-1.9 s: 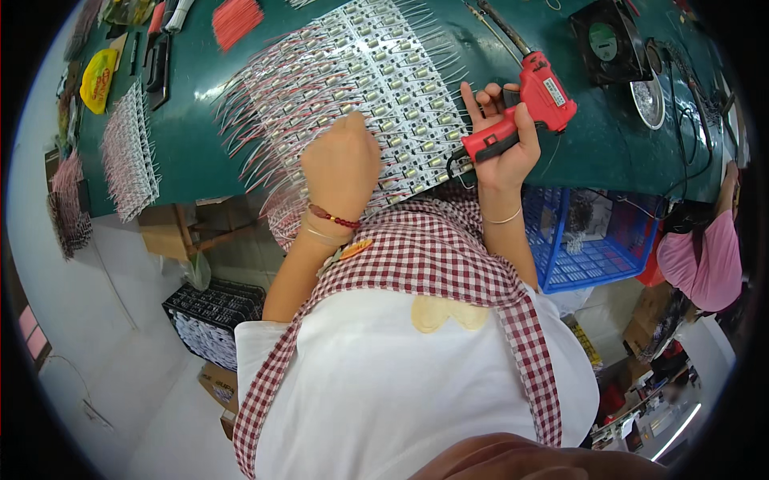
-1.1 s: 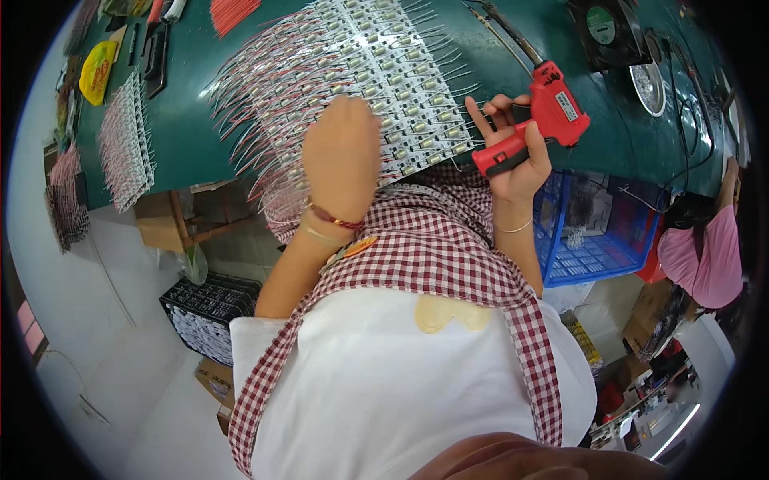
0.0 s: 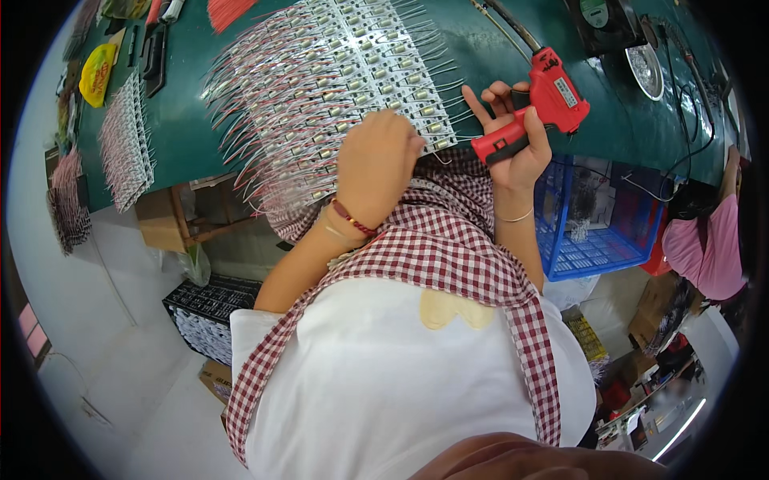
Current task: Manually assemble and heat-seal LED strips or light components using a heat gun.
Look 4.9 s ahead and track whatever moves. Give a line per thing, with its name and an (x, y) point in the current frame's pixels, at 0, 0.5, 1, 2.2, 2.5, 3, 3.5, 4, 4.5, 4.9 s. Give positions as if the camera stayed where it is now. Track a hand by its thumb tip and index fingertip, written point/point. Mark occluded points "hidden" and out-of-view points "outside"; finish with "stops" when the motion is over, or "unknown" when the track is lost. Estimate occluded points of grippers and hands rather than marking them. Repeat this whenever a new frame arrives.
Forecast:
red soldering gun: (551, 91) (549, 88) (551, 89) (535, 101) (588, 99) (615, 92) (628, 107) (608, 99) (601, 100) (604, 94)
LED module panel with red and white wires: (340, 89) (334, 92) (327, 79) stops
left hand: (420, 141)/(408, 141) (423, 159)/(423, 148) (420, 158)/(413, 159) outside outside outside outside outside outside outside

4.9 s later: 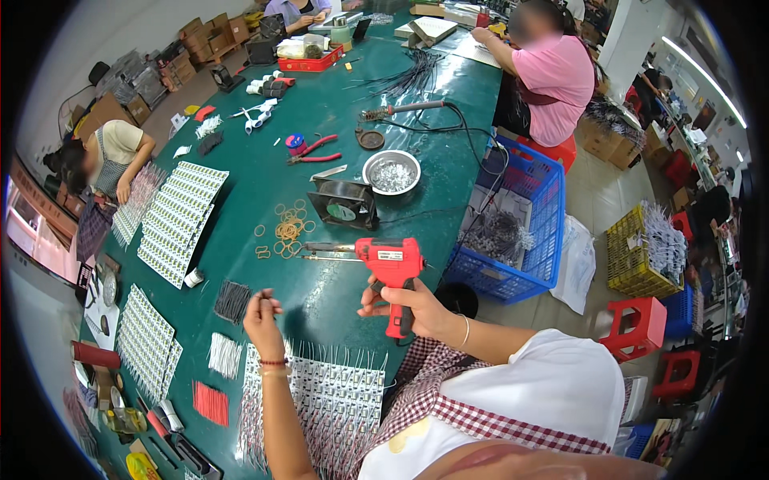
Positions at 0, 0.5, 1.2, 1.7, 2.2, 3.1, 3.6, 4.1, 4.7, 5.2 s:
red soldering gun: (390, 260) (316, 336) (314, 362) (316, 365) (315, 365) (309, 373) (311, 382) (310, 384) (312, 383) (311, 359)
small bunch of black wires: (269, 301) (327, 367) (325, 381) (321, 385) hidden hidden hidden hidden hidden (323, 403)
left hand: (265, 300)/(272, 294) (332, 363)/(336, 365) (328, 380)/(331, 382) (331, 381)/(333, 376) (334, 379)/(336, 372) (329, 385)/(338, 388) (331, 389)/(343, 392) (332, 392)/(334, 388) (330, 396)/(330, 390) (331, 395)/(339, 400)
right hand: (385, 290)/(373, 282) (334, 360)/(318, 333) (335, 379)/(316, 355) (337, 378)/(316, 359) (340, 380)/(322, 358) (339, 390)/(321, 366) (339, 397)/(320, 374) (340, 402)/(318, 375) (337, 398)/(326, 376) (331, 390)/(319, 367)

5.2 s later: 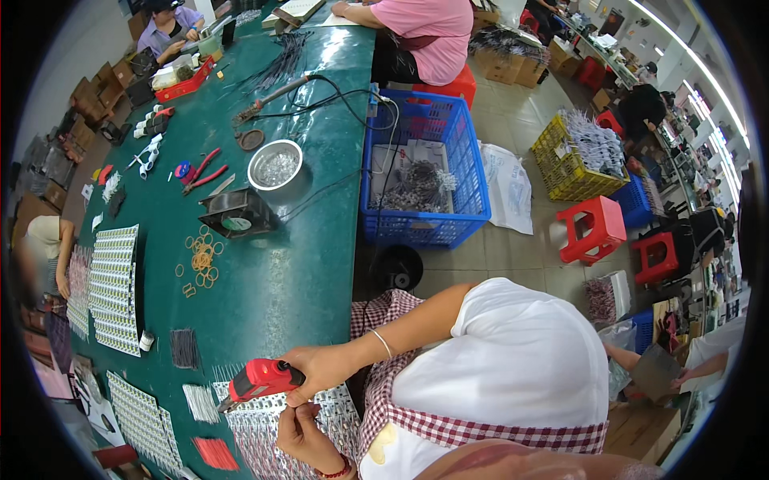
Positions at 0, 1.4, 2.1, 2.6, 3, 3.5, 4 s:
red soldering gun: (263, 379) (232, 370) (234, 371) (224, 363) (234, 372) (203, 309) (305, 149)
small bunch of black wires: (296, 416) (226, 410) (226, 408) (225, 409) (226, 409) hidden hidden
left hand: (299, 407)/(310, 407) (236, 423)/(227, 414) stops
right hand: (294, 403)/(276, 383) (248, 390)/(252, 381) (252, 392)/(257, 383) (242, 382)/(250, 378) (251, 390)/(256, 385) (214, 331)/(216, 319) (301, 155)/(306, 153)

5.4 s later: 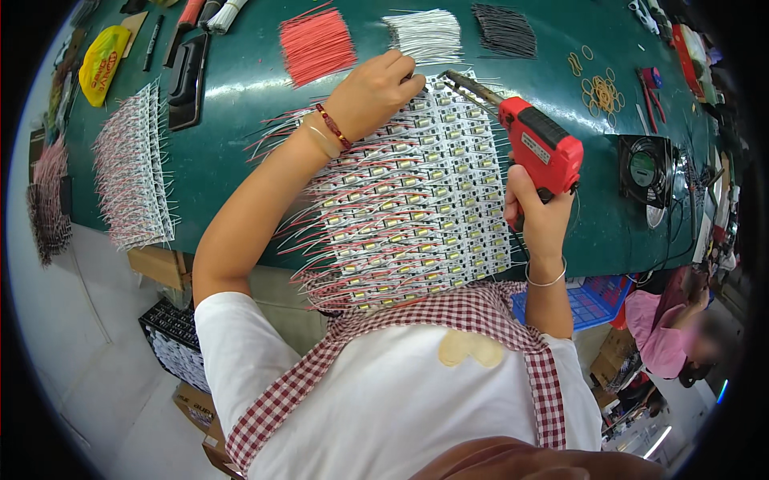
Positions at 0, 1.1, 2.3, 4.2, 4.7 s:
red soldering gun: (541, 146) (531, 168) (550, 188) (534, 189) (546, 191)
small bunch of black wires: (423, 77) (429, 94) (435, 110) stops
left hand: (404, 90)/(420, 81) (410, 105)/(425, 97) (414, 119)/(434, 110) stops
right hand: (510, 166)/(513, 173) (502, 191)/(506, 195) (521, 209)/(524, 208) (503, 213)/(506, 211) (522, 214)/(519, 199)

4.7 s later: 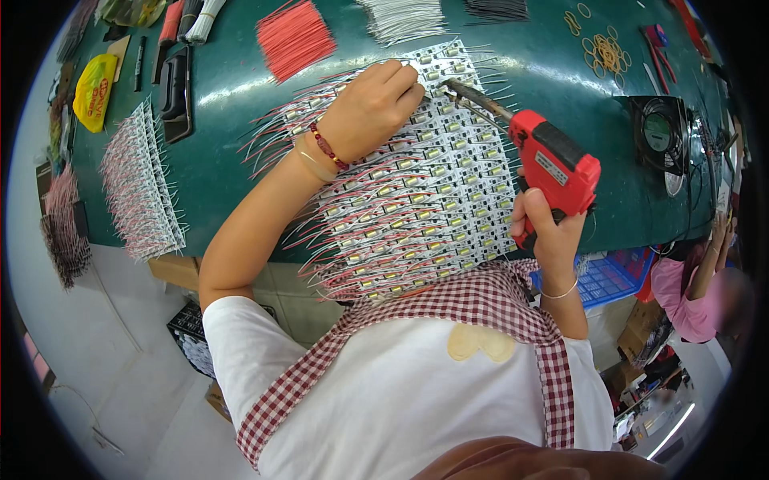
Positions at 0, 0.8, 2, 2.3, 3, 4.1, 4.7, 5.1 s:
red soldering gun: (553, 162) (560, 159) (553, 180) (548, 182) (549, 181) (546, 210) (555, 215) (551, 227)
small bunch of black wires: (424, 89) (423, 87) (431, 107) (432, 106) (431, 106) (437, 124) (434, 124) (444, 141)
left hand: (404, 104)/(420, 91) (405, 105)/(421, 91) (402, 118)/(426, 109) (404, 117)/(427, 110) (406, 118)/(424, 109) (413, 133)/(432, 127) (416, 133)/(430, 127) (416, 153)/(441, 143)
right hand: (528, 189)/(525, 172) (534, 181)/(529, 173) (529, 204)/(522, 197) (521, 209)/(517, 209) (523, 206)/(520, 193) (523, 230)/(517, 225) (530, 235)/(527, 211) (524, 247)/(522, 254)

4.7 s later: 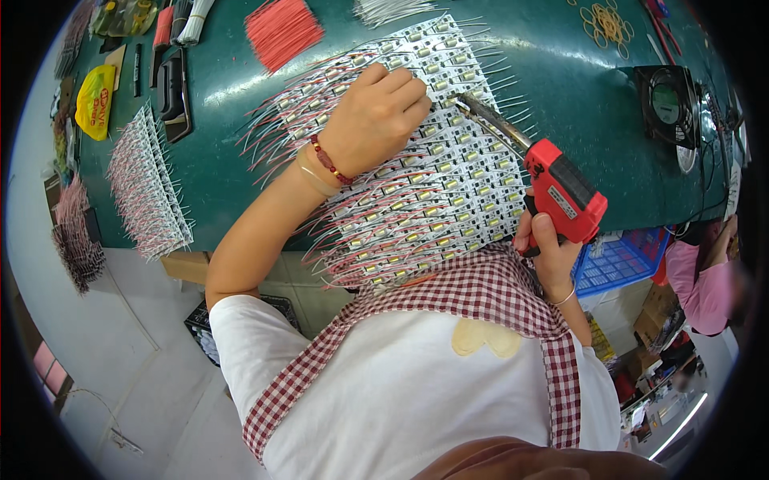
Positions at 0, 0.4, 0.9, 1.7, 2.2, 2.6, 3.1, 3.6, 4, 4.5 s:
red soldering gun: (562, 192) (559, 205) (561, 211) (559, 226) (556, 228) (554, 227) (564, 229) (563, 239) (555, 241) (563, 246)
small bunch of black wires: (429, 102) (440, 119) (438, 119) (449, 138) (447, 137) (447, 136) (446, 134) (457, 149) stops
left hand: (411, 112)/(424, 106) (413, 133)/(437, 120) (415, 132)/(435, 122) (425, 155)/(440, 144) (423, 148)/(443, 138) (423, 145)/(440, 138) (422, 145)/(440, 138) (433, 166)/(448, 154) stops
right hand: (536, 213)/(532, 188) (532, 226)/(530, 235) (536, 232)/(529, 210) (532, 246)/(531, 227) (528, 248)/(527, 220) (528, 251)/(526, 222) (537, 250)/(534, 216) (540, 261)/(536, 224) (531, 264)/(527, 235) (538, 267)/(536, 229)

